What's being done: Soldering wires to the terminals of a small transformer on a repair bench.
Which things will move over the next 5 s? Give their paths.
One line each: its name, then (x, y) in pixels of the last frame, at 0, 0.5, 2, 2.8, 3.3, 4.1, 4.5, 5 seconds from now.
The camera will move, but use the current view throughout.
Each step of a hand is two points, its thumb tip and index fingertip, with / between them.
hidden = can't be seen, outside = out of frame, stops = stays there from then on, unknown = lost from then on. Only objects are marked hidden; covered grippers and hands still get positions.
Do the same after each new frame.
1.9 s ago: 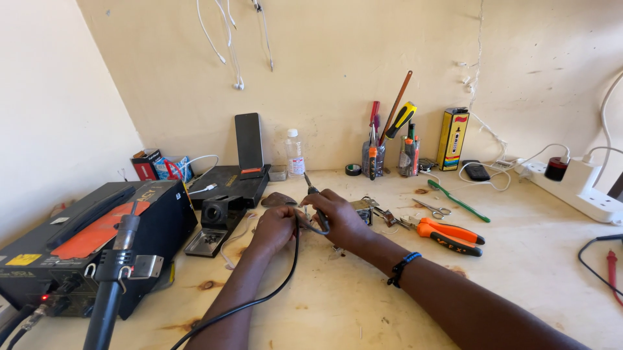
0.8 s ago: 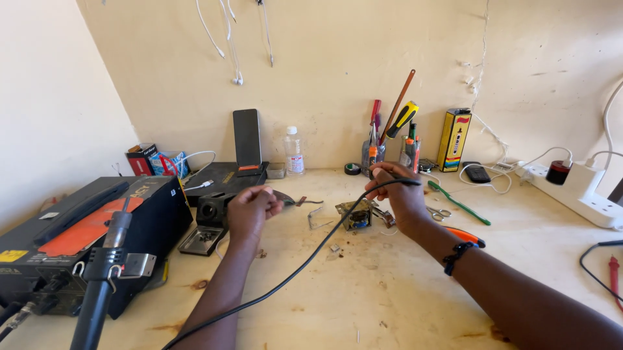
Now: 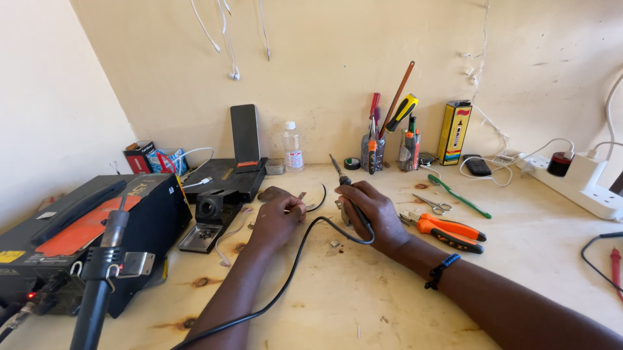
black soldering iron: (350, 192) (326, 202) (301, 206) (350, 180) (343, 197) (332, 174) (334, 176) (318, 170)
short black wire: (319, 203) (309, 210) hidden (310, 210) (305, 213) (299, 217) stops
left hand: (303, 207)/(306, 208) (294, 206)/(298, 210) (293, 213)/(297, 213) (290, 203)/(291, 202) (281, 205)/(284, 203) (269, 207)/(273, 203) (269, 211)/(274, 204) (268, 211)/(271, 208)
right hand: (342, 200)/(334, 189) (326, 217)/(315, 201) (293, 219)/(290, 196) (346, 168)/(338, 173) (332, 196)/(330, 192) (324, 167)/(323, 175) (322, 171)/(322, 174) (307, 170)/(306, 173)

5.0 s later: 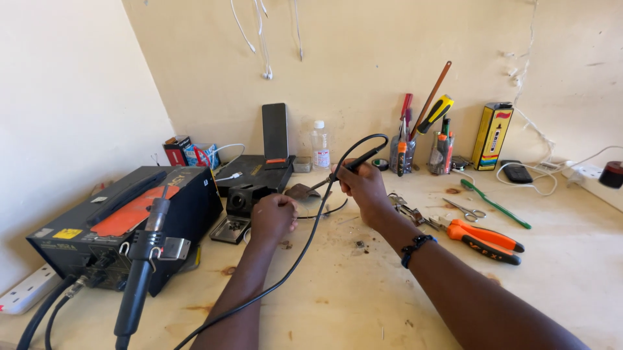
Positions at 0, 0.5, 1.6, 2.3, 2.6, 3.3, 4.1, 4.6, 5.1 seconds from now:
black soldering iron: (346, 169) (319, 193) (398, 141) (363, 181) (356, 186) (345, 189) (243, 168) (219, 196) (204, 216)
short black wire: (324, 213) hidden (338, 218) (342, 213) (342, 214) (347, 210) (353, 205) (359, 207) hidden
bent piece of silver solder wire: hidden hidden (363, 146) (338, 196) (336, 194) (328, 199) hidden hidden hidden
left hand: (294, 207)/(298, 205) (292, 200)/(295, 201) (316, 220)/(322, 216) (321, 200)/(322, 200) (320, 206)/(318, 198) (321, 200)/(312, 192) (318, 209)/(323, 212) (298, 215)/(302, 216) (326, 217)/(329, 217)
right hand: (335, 169)/(334, 172) (314, 208)/(309, 187) (374, 148)/(383, 131) (342, 196)/(346, 176) (340, 203)/(338, 184) (330, 194)/(326, 185) (231, 180)/(240, 174) (221, 199)/(224, 190) (296, 179)/(289, 179)

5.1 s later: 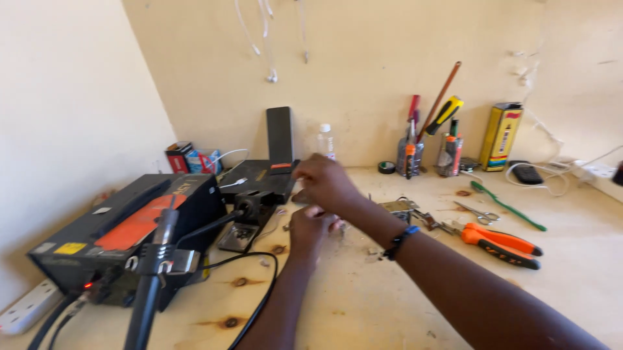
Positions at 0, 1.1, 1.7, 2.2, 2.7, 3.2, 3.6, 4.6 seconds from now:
short black wire: hidden (333, 216) (328, 214) (334, 210) (327, 203) (333, 210) (344, 216) (337, 216)
bent piece of silver solder wire: hidden hidden hidden hidden (337, 216) (337, 216) (334, 206) (331, 201)
left hand: (334, 218)/(337, 218) (328, 213)/(330, 214) (320, 213)/(321, 213) (327, 210)/(326, 206) (299, 196)/(300, 190) (314, 196)/(313, 189) (327, 206)/(327, 205) (332, 207)/(332, 207)
right hand: (304, 180)/(297, 181) (345, 218)/(343, 221) (342, 210)/(338, 217) (337, 202)/(333, 197) (346, 192)/(342, 188) (346, 195)/(344, 190) (336, 204)/(333, 199) (341, 200)/(335, 199)

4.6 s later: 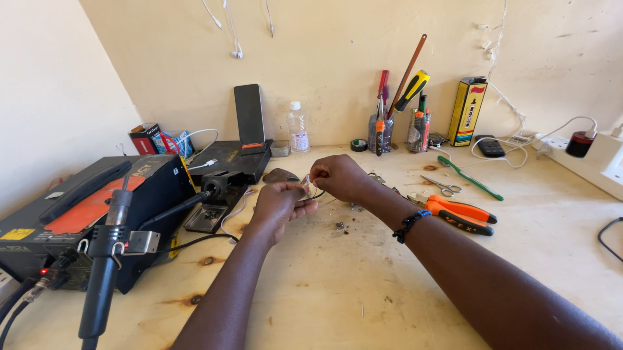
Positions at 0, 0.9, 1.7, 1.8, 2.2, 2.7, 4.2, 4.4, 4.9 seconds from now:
black soldering iron: (181, 205) (181, 205) (181, 205) (181, 205) (181, 205) (163, 199) (356, 127) (358, 118) (362, 116)
short black wire: (313, 197) (312, 191) (314, 185) (313, 186) (311, 184) (314, 177) (317, 174) stops
bent piece of silver solder wire: (306, 182) (307, 186) (312, 187) (312, 188) (315, 182) (318, 175) (322, 174) (322, 173) (321, 178)
left hand: (307, 188)/(308, 188) (308, 193)/(304, 190) (308, 200)/(304, 194) (307, 200)/(305, 194) (308, 194)/(303, 192) (315, 199)/(311, 193) (309, 193)/(311, 187) (310, 193)/(311, 187) (317, 196)/(316, 192)
right hand: (317, 181)/(311, 180) (315, 184)/(309, 184) (319, 177)/(315, 176) (320, 177)/(315, 176) (309, 176)/(304, 173) (180, 212)/(165, 205) (356, 116)/(360, 114) (365, 94)/(363, 104) (353, 99)/(360, 105)

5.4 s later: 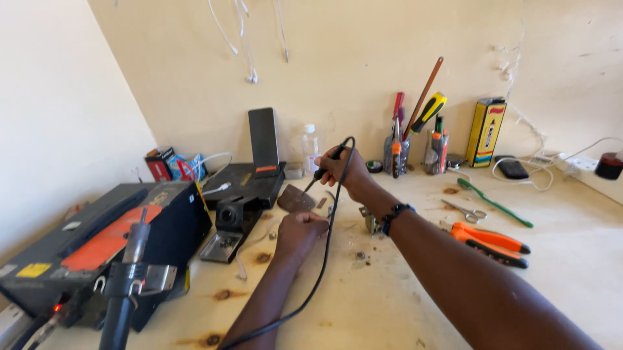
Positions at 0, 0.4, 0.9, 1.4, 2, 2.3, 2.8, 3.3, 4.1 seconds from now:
black soldering iron: (323, 169) (353, 136) (343, 152) (318, 175) (317, 179) (315, 177) (320, 176) (345, 148) (388, 188)
short black wire: (332, 203) (345, 211) (346, 219) (330, 217) (331, 218) (331, 219) (332, 220) (333, 218) (346, 232)
left hand: (328, 225)/(328, 225) (332, 230)/(331, 232) (321, 225)/(321, 225) (300, 214)/(294, 209) (302, 213)/(301, 212) (301, 216)/(300, 217) (300, 217)/(300, 217) (302, 215)/(302, 215) (313, 224)/(314, 217)
right hand: (316, 160)/(319, 164) (346, 136)/(345, 132) (334, 149)/(335, 148) (311, 175)/(314, 182) (312, 173)/(318, 184) (308, 172)/(316, 183) (313, 174)/(321, 179) (332, 152)/(338, 162) (371, 188)/(374, 181)

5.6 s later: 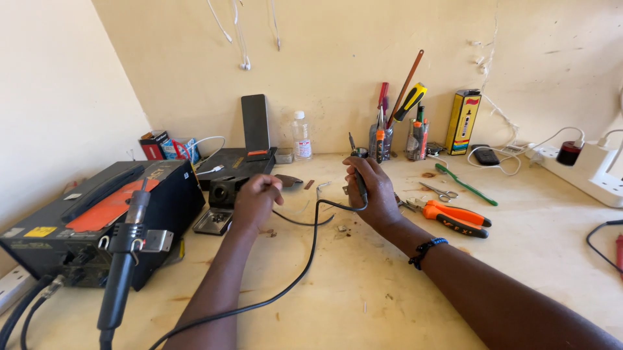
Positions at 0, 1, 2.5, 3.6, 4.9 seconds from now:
black soldering iron: (357, 170) (314, 174) (318, 176) (361, 154) (334, 172)
short black wire: (302, 223) (299, 216) (308, 213) (314, 209) (312, 231)
bent piece of silver solder wire: (320, 188) hidden (306, 197) (305, 201) hidden
left hand: (280, 186)/(282, 184) (279, 187)/(282, 186) (299, 198)/(301, 199) (293, 195)/(295, 193) (292, 194)/(294, 192)
right hand: (353, 176)/(345, 162) (324, 191)/(306, 173) (314, 191)/(308, 167) (365, 137)/(351, 147) (320, 189)/(322, 161)

